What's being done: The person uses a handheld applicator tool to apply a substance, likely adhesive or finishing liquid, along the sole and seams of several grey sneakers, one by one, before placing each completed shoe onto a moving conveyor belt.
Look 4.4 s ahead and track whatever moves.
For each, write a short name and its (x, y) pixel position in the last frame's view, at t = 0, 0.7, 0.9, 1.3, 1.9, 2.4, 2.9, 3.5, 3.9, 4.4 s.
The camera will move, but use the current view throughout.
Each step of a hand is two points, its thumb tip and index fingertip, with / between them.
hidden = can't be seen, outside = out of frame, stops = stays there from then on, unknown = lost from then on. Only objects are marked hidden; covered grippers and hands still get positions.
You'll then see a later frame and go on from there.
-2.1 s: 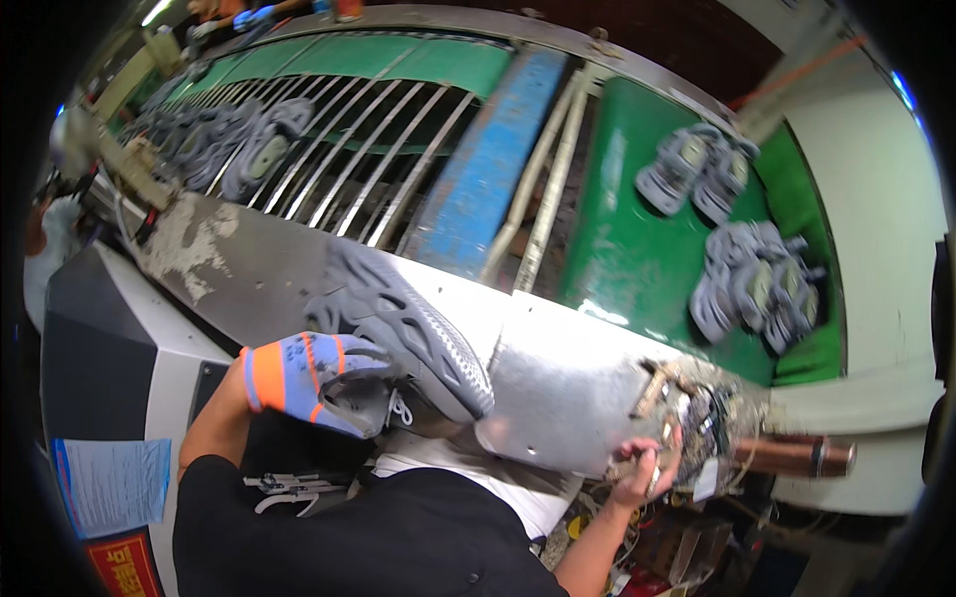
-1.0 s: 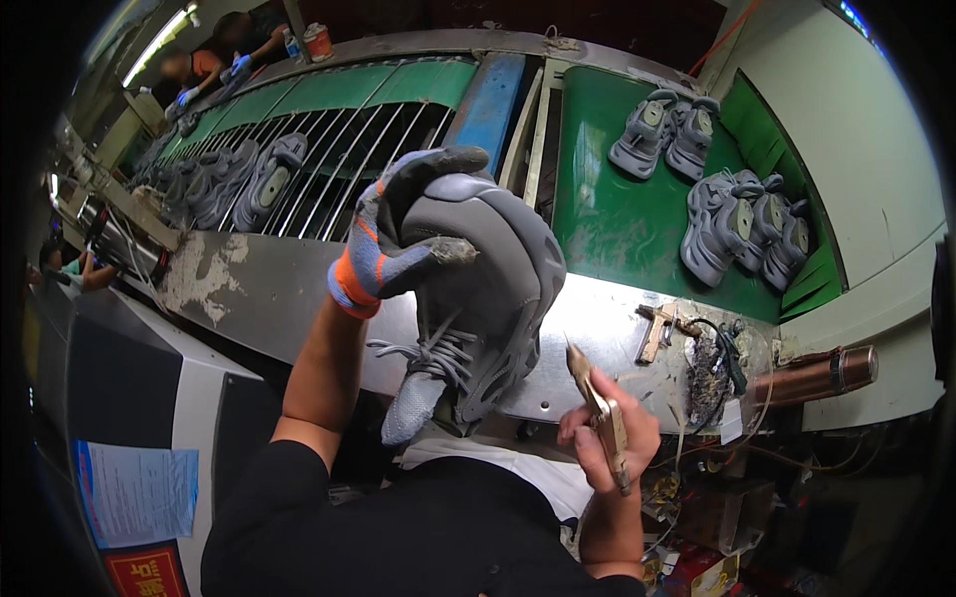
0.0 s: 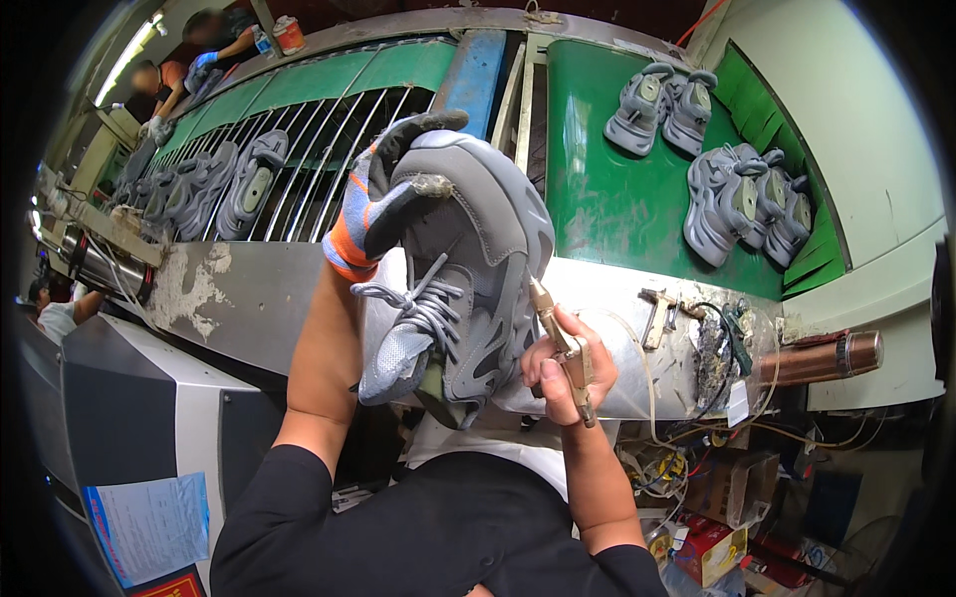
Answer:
brass applicator gun: (566, 352) (537, 376) (533, 378) (526, 386) (502, 362) (464, 357) (472, 370) (549, 407) (561, 407) (547, 395)
grey sneaker: (466, 276) (454, 272) (448, 272) (425, 276) (368, 297) (376, 344) (388, 336) (400, 338) stops
left hand: (442, 188)/(453, 118) (413, 162)/(425, 113) (401, 160)/(418, 114) (366, 173)/(388, 145) (272, 304)/(281, 290) (326, 422)/(350, 421) (365, 414)/(404, 418) (434, 395)/(486, 423) (461, 371)/(524, 403) (503, 367)/(530, 367)
right hand: (545, 362)/(558, 306) (519, 382)/(528, 334) (516, 386)/(524, 339) (513, 392)/(515, 350) (487, 365)/(483, 325) (447, 361)/(449, 323) (454, 374)/(446, 341) (533, 414)/(517, 384) (538, 415)/(533, 377) (532, 405)/(538, 365)

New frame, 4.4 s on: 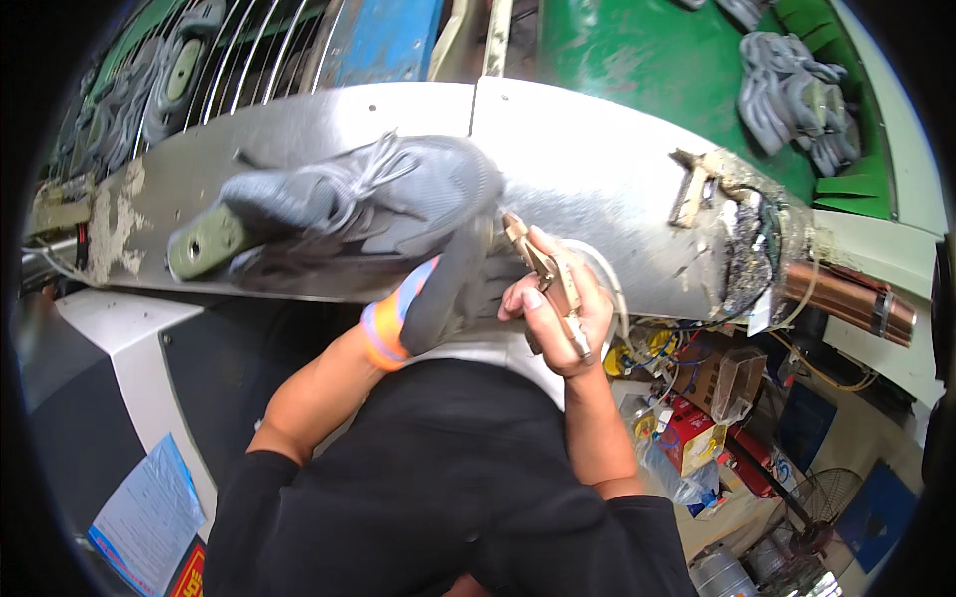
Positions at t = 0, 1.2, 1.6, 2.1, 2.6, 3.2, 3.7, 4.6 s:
brass applicator gun: (550, 281) (698, 277) (703, 284) (707, 284) (701, 286) (695, 293) (707, 303) (645, 66)
grey sneaker: (344, 209) (727, 36) (725, 51) stops
grey sneaker: (182, 67) (182, 67) (195, 52) (210, 36) (243, 49) (309, 172) (331, 239) (333, 132)
left hand: (489, 245)/(526, 238) (725, 48)/(711, 2) outside (240, 64)/(229, 34) (200, 113)/(203, 99) (462, 237)/(520, 173) (222, 237)/(118, 55) unknown
right hand: (530, 294)/(538, 238) (689, 271)/(704, 234) (700, 280)/(711, 244) (707, 273)/(721, 242) (702, 272)/(720, 237) (700, 276)/(718, 231) (716, 290)/(730, 262) (538, 139)/outside

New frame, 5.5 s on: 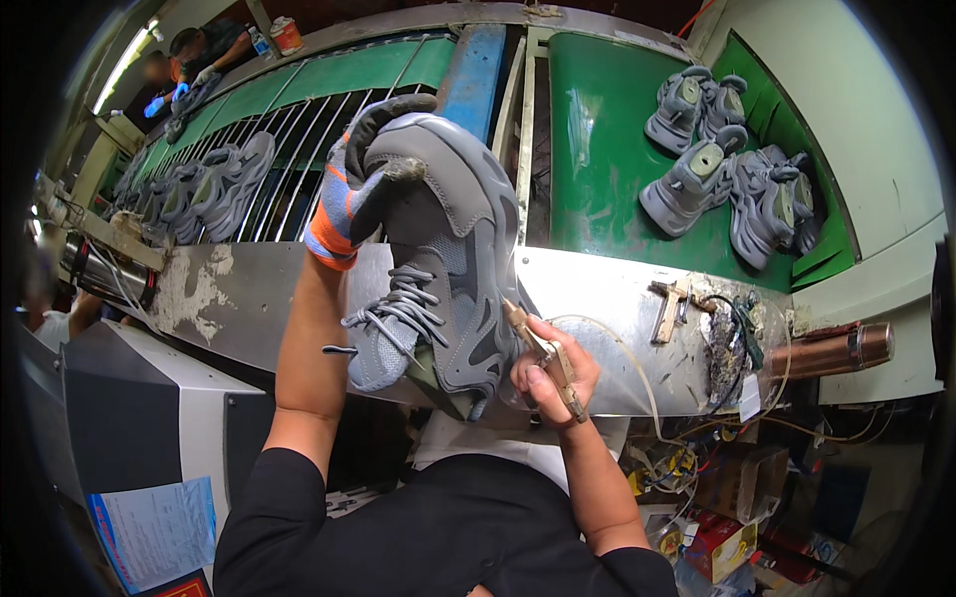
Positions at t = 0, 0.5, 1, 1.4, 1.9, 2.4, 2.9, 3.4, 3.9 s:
brass applicator gun: (547, 358) (542, 381) (497, 345) (485, 347) (488, 357) (509, 388) (564, 419) (578, 400) (567, 366)
grey sneaker: (445, 269) (428, 275) (372, 309) (391, 336) (407, 322) (420, 317) (432, 322) (435, 310) (428, 306)
left hand: (412, 170)/(420, 102) (323, 170)/(339, 138) (264, 327)/(286, 314) (315, 404)/(344, 397) (361, 400)/(400, 407) (392, 395)/(435, 405) (456, 384)/(504, 409) (504, 336)/(560, 364) (520, 316)/(560, 334)
right hand: (531, 369)/(531, 318) (530, 389)/(526, 345) (480, 347)/(478, 310) (470, 353)/(470, 315) (471, 360)/(472, 325) (490, 395)/(486, 358) (543, 428)/(538, 390) (554, 409)/(565, 365) (554, 379)/(557, 336)

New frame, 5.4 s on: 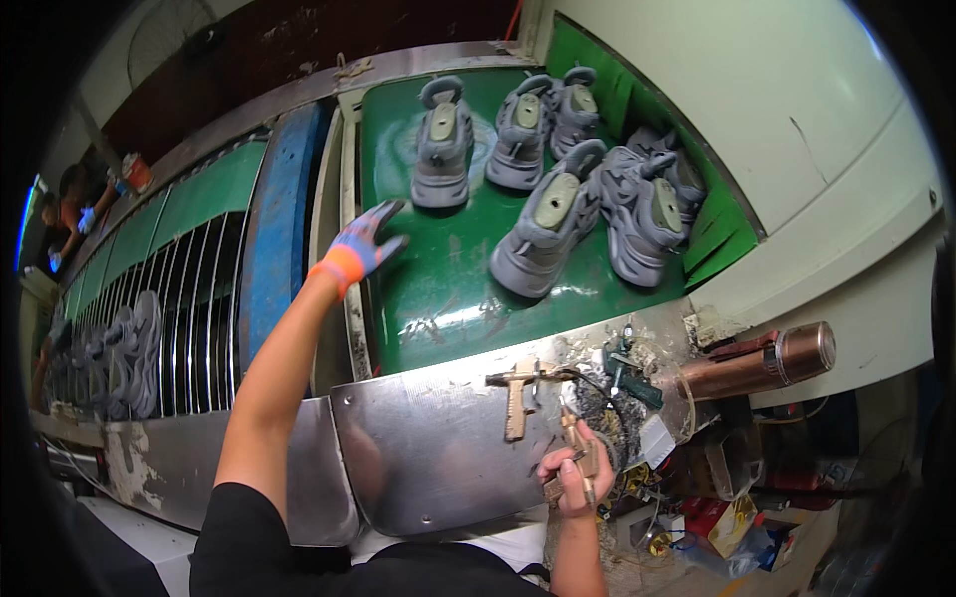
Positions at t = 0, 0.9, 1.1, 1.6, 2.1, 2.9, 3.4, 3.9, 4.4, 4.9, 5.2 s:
brass applicator gun: (578, 455) (591, 443) (587, 450) (585, 458) (612, 468) (371, 553) (319, 479) (354, 482) (369, 488) (337, 469) (315, 466)
grey sneaker: (143, 352) (155, 341) (164, 340) (247, 508) (238, 571) (206, 577) (185, 545) (186, 525) (215, 481) (226, 460) (221, 457)
left hand: (400, 245)/(388, 207) (137, 326)/(123, 321) (144, 354)/(137, 346) (277, 549)/(251, 501) (282, 532)/(228, 498) (229, 507)/(166, 400) (198, 457)/(164, 358) (164, 416)/(161, 320) (148, 372)/(160, 319) (143, 378)/(159, 349) (147, 369)/(162, 343)
right hand: (568, 461)/(579, 423) (584, 440)/(602, 401) (579, 444)/(596, 404) (582, 448)/(600, 401) (604, 461)/(623, 421) (357, 554)/(322, 510) (309, 490)/(283, 431) (343, 493)/(326, 447) (360, 505)/(348, 458) (339, 472)/(306, 435) (331, 464)/(276, 431)

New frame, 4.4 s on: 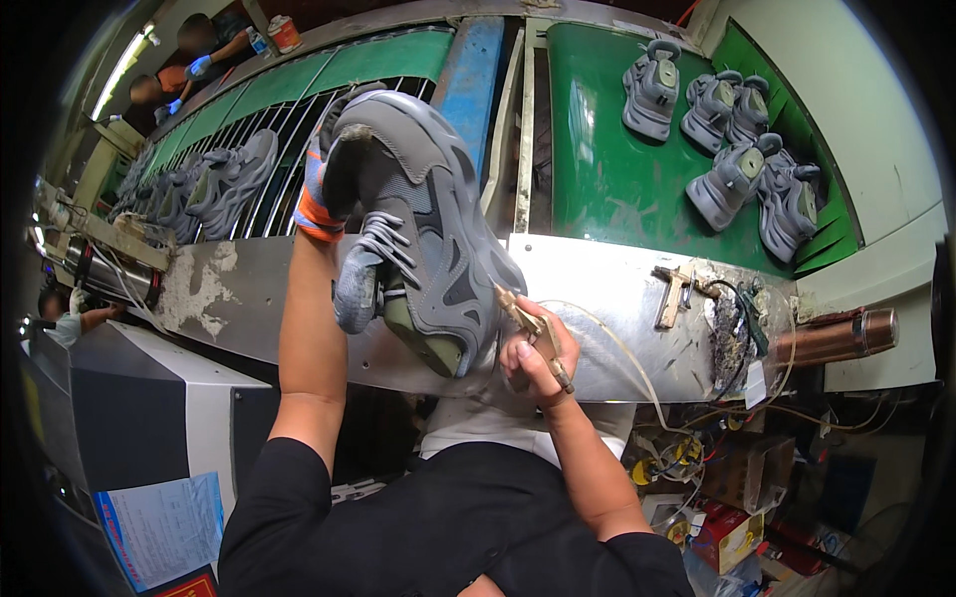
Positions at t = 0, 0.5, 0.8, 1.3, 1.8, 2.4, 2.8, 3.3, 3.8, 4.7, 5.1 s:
brass applicator gun: (535, 331) (526, 293) (498, 287) (534, 290) (543, 323) (481, 314) (478, 315) (487, 330) (501, 372) (556, 390) (544, 379)
grey sneaker: (426, 236) (405, 243) (395, 243) (400, 246) (391, 251) (370, 309) (387, 314) (391, 309) (395, 308) (405, 310) (403, 302)
left hand: (344, 133)/(371, 100) (304, 157)/(339, 136) (311, 152)/(341, 134) (303, 159)/(331, 139) (282, 187)/(309, 177) (299, 373)/(318, 365) (358, 401)/(394, 412) (377, 394)/(421, 414) (383, 388)/(428, 404) (475, 335)/(534, 366) (487, 320)/(530, 348)
right hand: (521, 345)/(519, 298) (516, 303)/(520, 243) (507, 293)/(480, 234) (520, 305)/(499, 264) (533, 332)/(515, 295) (464, 312)/(459, 278) (460, 314)/(454, 283) (468, 332)/(456, 301) (484, 376)/(471, 342) (530, 397)/(535, 352) (525, 386)/(530, 342)

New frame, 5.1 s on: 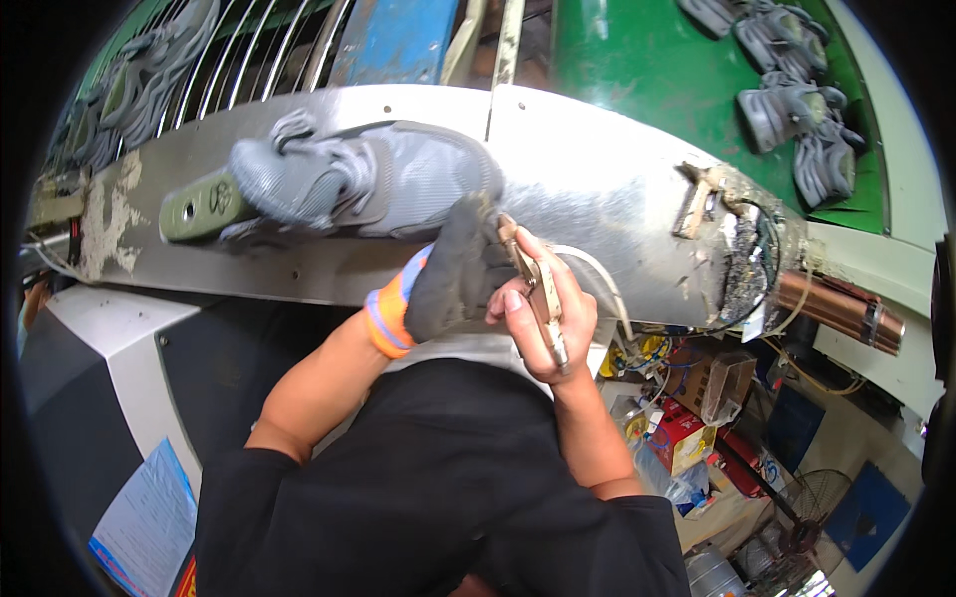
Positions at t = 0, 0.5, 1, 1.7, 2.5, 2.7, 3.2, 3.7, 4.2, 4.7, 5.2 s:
brass applicator gun: (539, 291) (729, 299) (725, 290) (730, 302) (721, 292) (722, 290) (720, 290) (717, 337) (715, 360) (631, 205) (557, 248)
grey sneaker: (341, 182) (331, 185) (647, 45) (724, 74) stops
grey sneaker: (167, 67) (167, 67) (167, 67) (167, 67) (199, 83) (270, 181) (370, 240) (370, 238) (400, 223) (382, 150) (374, 147)
left hand: (464, 206)/(523, 246) (217, 269)/(191, 172) (613, 7)/outside (196, 4)/(159, 15) (150, 118)/(149, 112) (216, 257)/(208, 236) (434, 278)/(462, 188) (210, 263)/(121, 89) (334, 146)/outside (309, 11)/outside outside
right hand: (513, 298)/(522, 238) (735, 290)/(745, 257) (725, 286)/(737, 252) (740, 292)/(753, 264) (730, 282)/(745, 255) (728, 281)/(743, 253) (724, 283)/(737, 251) (731, 314)/(742, 291) (632, 423)/(686, 203) (590, 229)/(590, 90) (537, 278)/(537, 184)

